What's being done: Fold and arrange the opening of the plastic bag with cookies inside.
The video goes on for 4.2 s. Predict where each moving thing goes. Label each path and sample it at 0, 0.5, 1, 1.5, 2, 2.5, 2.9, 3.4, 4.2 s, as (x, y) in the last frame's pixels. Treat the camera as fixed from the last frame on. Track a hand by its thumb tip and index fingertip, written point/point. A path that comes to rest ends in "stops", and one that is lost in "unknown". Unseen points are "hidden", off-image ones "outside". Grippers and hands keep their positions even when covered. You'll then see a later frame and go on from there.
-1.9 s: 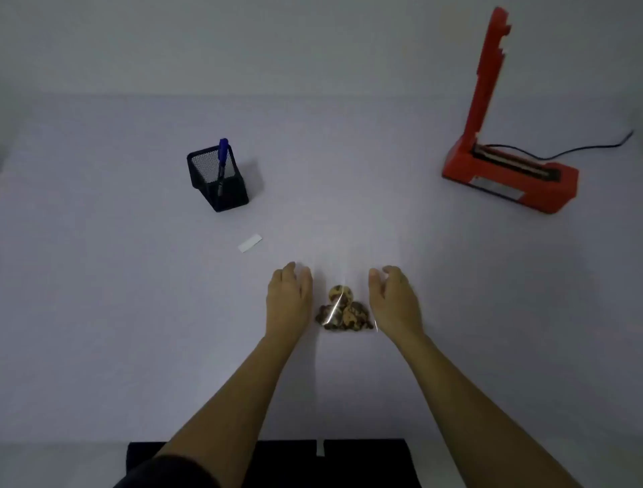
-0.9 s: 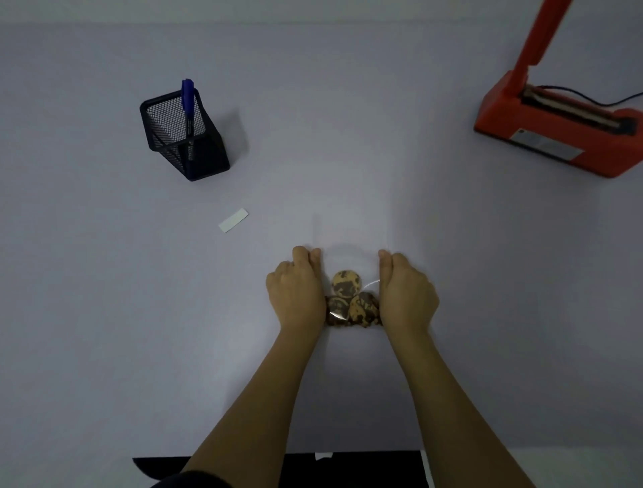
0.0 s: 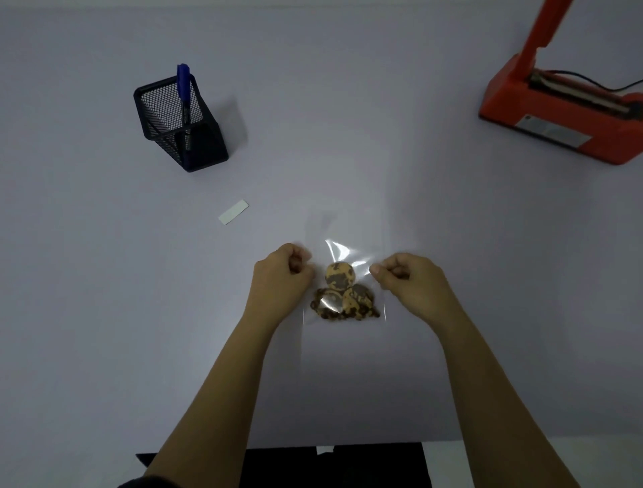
clear plastic bag of cookies: (345, 272) (344, 270) (346, 274) (346, 274) (347, 276) (346, 280) (345, 280) (344, 283) (340, 284)
left hand: (309, 264)/(310, 258) (317, 271)/(312, 253) (335, 270)/(319, 261) (330, 251)/(315, 266) (330, 256)/(312, 252) (322, 259)/(309, 241) (312, 267)/(313, 250) (322, 261)/(322, 261) (315, 263)/(321, 259)
right hand: (372, 266)/(379, 274) (360, 280)/(370, 282) (345, 272)/(367, 279) (350, 258)/(380, 283) (366, 257)/(379, 283) (379, 262)/(381, 270) (377, 262)/(380, 262) (353, 260)/(350, 255) (353, 264)/(348, 257)

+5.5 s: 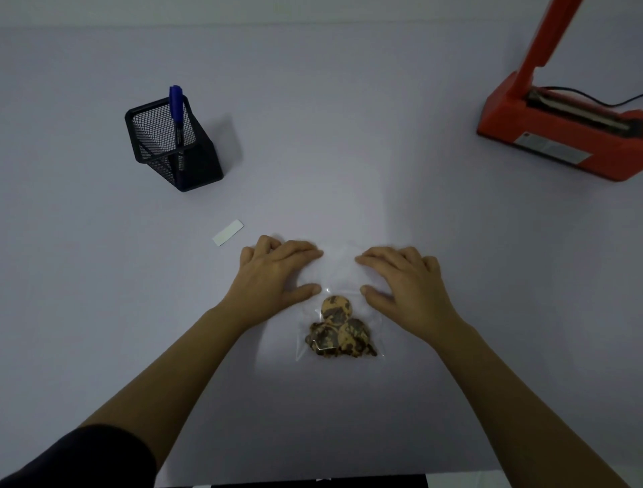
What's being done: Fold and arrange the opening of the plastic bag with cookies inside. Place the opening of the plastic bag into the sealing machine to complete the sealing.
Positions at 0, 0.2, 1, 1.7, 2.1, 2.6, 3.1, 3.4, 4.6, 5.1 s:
red heat sealing machine: (565, 130) (565, 130) (565, 130) (565, 130) (565, 130) (565, 130) (565, 130) (565, 130) (553, 192) (548, 213)
left hand: (320, 285)/(319, 248) (318, 284)/(312, 239) (309, 292)/(330, 282) (326, 288)/(315, 285) (310, 295)/(306, 297) (312, 281)/(310, 246) (318, 284)/(309, 232) (361, 232)/(346, 180) (468, 193)/(471, 155) (369, 208)/(358, 172)
right hand: (366, 285)/(359, 258) (367, 285)/(373, 247) (369, 291)/(351, 284) (350, 287)/(355, 284) (346, 285)/(354, 283) (364, 284)/(366, 264) (361, 285)/(376, 239) (406, 241)/(436, 209) (581, 256)/(622, 227) (549, 298)/(581, 277)

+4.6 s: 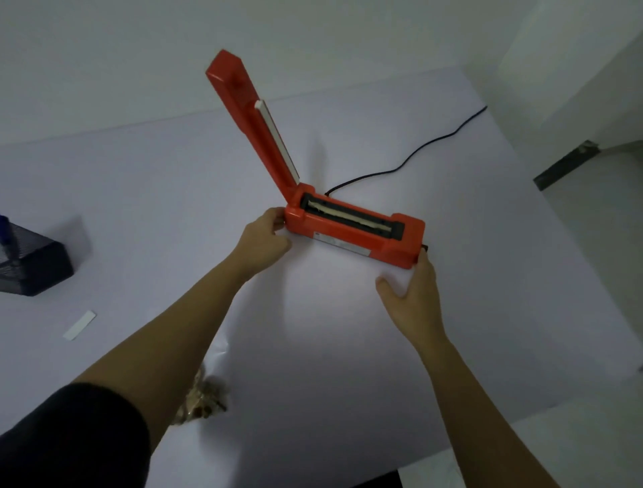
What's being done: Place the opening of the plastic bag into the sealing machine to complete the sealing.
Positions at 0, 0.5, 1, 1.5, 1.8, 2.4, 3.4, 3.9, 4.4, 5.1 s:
clear plastic bag of cookies: (204, 380) (204, 380) (199, 368) (225, 333) (292, 299) (337, 274) (338, 276) hidden hidden (341, 280)
red heat sealing machine: (353, 226) (353, 244) (353, 244) (353, 244) (353, 244) (353, 244) (353, 244) hidden hidden (354, 242)
left hand: (284, 243)/(286, 210) (183, 279)/(174, 250) (163, 348)/(154, 363) (196, 319)/(202, 332) (267, 282)/(274, 291) (309, 263)/(314, 278) (313, 262)/(320, 277) unknown
right hand: (376, 275)/(407, 243) (346, 319)/(365, 295) (213, 333)/(232, 352) (251, 321)/(253, 331) (319, 293)/(319, 298) (375, 276)/(369, 278) (375, 88)/(372, 81) unknown

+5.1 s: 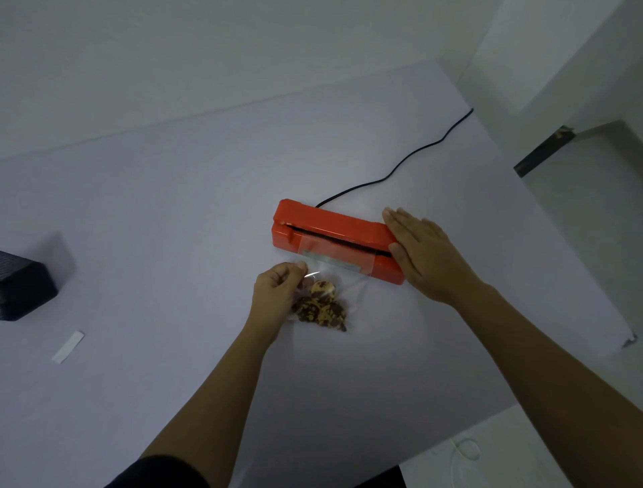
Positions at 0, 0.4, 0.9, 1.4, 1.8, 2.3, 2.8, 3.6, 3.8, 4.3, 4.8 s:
clear plastic bag of cookies: (330, 281) (329, 282) (329, 283) (329, 282) (328, 283) (328, 282) (329, 279) (326, 281) (326, 279) (330, 271) (340, 270)
left hand: (303, 264)/(312, 278) (303, 264)/(312, 276) (301, 264)/(311, 277) (302, 264)/(312, 277) (301, 264)/(311, 278) (302, 264)/(310, 281) (302, 264)/(311, 275) (306, 243)/(307, 257) (304, 240)/(307, 249) (312, 236)/(312, 242) (333, 231)/(329, 232)
right hand: (393, 243)/(388, 212) (393, 244)/(389, 216) (391, 246)/(387, 217) (391, 246)/(388, 216) (391, 246)/(388, 216) (391, 249)/(386, 213) (310, 164)/(347, 79) (375, 287)/(386, 221) (375, 278)/(386, 224) (374, 276)/(385, 228) (373, 275)/(384, 229)

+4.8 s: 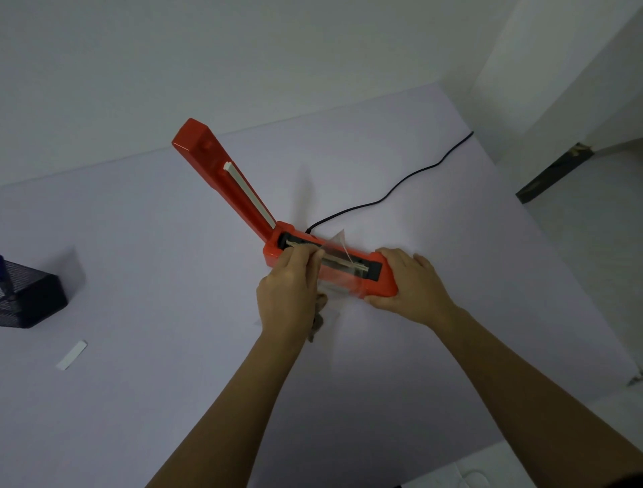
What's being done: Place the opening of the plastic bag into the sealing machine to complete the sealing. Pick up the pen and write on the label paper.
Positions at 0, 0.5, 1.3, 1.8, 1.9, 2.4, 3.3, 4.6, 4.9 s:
clear plastic bag of cookies: (325, 293) (297, 293) (219, 381) (198, 387) stops
red heat sealing machine: (332, 261) (332, 260) (353, 244) stops
blue marker pen: (7, 285) (7, 285) (7, 285) (7, 285) (7, 285) (3, 275) outside (102, 303) (104, 327)
left hand: (318, 256)/(315, 256) (272, 257)/(271, 258) (178, 356)/(188, 367) (32, 373)/(40, 369) outside outside outside outside (33, 391)/(45, 379)
right hand: (363, 298)/(376, 252) (360, 302)/(382, 237) (253, 346)/(256, 345) (181, 320)/(179, 307) (125, 299)/(121, 293) outside outside (50, 316)/(58, 324) (35, 339)/(64, 344)

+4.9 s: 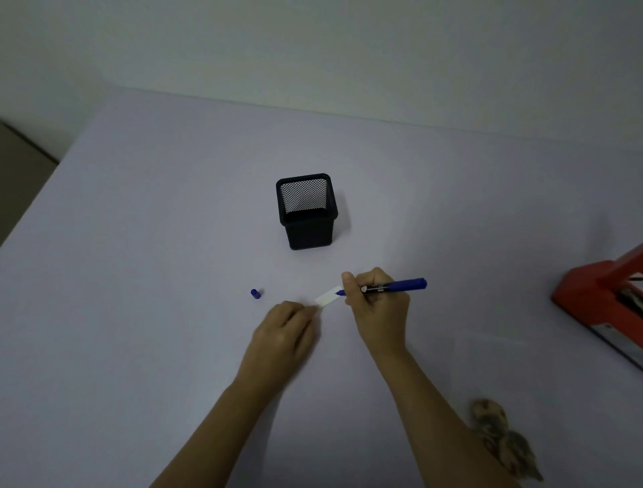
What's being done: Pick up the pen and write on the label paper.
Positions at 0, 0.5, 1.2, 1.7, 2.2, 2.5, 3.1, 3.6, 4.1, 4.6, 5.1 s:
blue marker pen: (382, 288) (364, 295) (365, 304) (367, 297) stops
left hand: (310, 320)/(308, 311) (317, 315)/(318, 299) (317, 299)/(320, 295) (326, 310)/(322, 302) (327, 304)/(324, 301) stops
right hand: (346, 274)/(352, 288) (334, 280)/(341, 294) (335, 283)/(341, 298) stops

